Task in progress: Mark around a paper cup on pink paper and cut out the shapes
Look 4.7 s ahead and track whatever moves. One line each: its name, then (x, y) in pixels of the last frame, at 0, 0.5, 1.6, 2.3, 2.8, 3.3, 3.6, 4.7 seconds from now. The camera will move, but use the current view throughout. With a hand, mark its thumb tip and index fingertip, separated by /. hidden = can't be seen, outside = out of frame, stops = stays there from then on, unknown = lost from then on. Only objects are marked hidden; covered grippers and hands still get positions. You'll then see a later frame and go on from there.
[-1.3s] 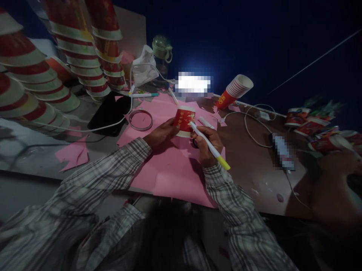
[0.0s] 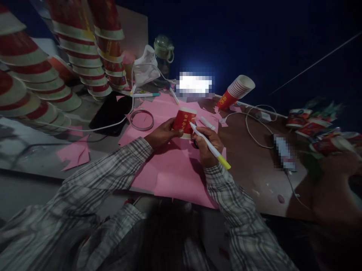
right hand: (196, 136)/(194, 129) (199, 138)/(197, 132) (201, 136)/(197, 131) (200, 134)/(200, 127) (202, 135)/(201, 129) (200, 135)/(199, 129) (202, 134)/(202, 127) (198, 134)/(198, 127)

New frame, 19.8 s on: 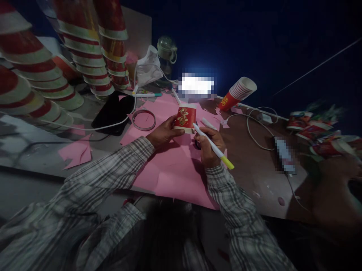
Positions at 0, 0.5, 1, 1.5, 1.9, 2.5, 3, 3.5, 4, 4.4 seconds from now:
left hand: (187, 132)/(187, 116) (188, 131)/(184, 117) (191, 136)/(188, 118) stops

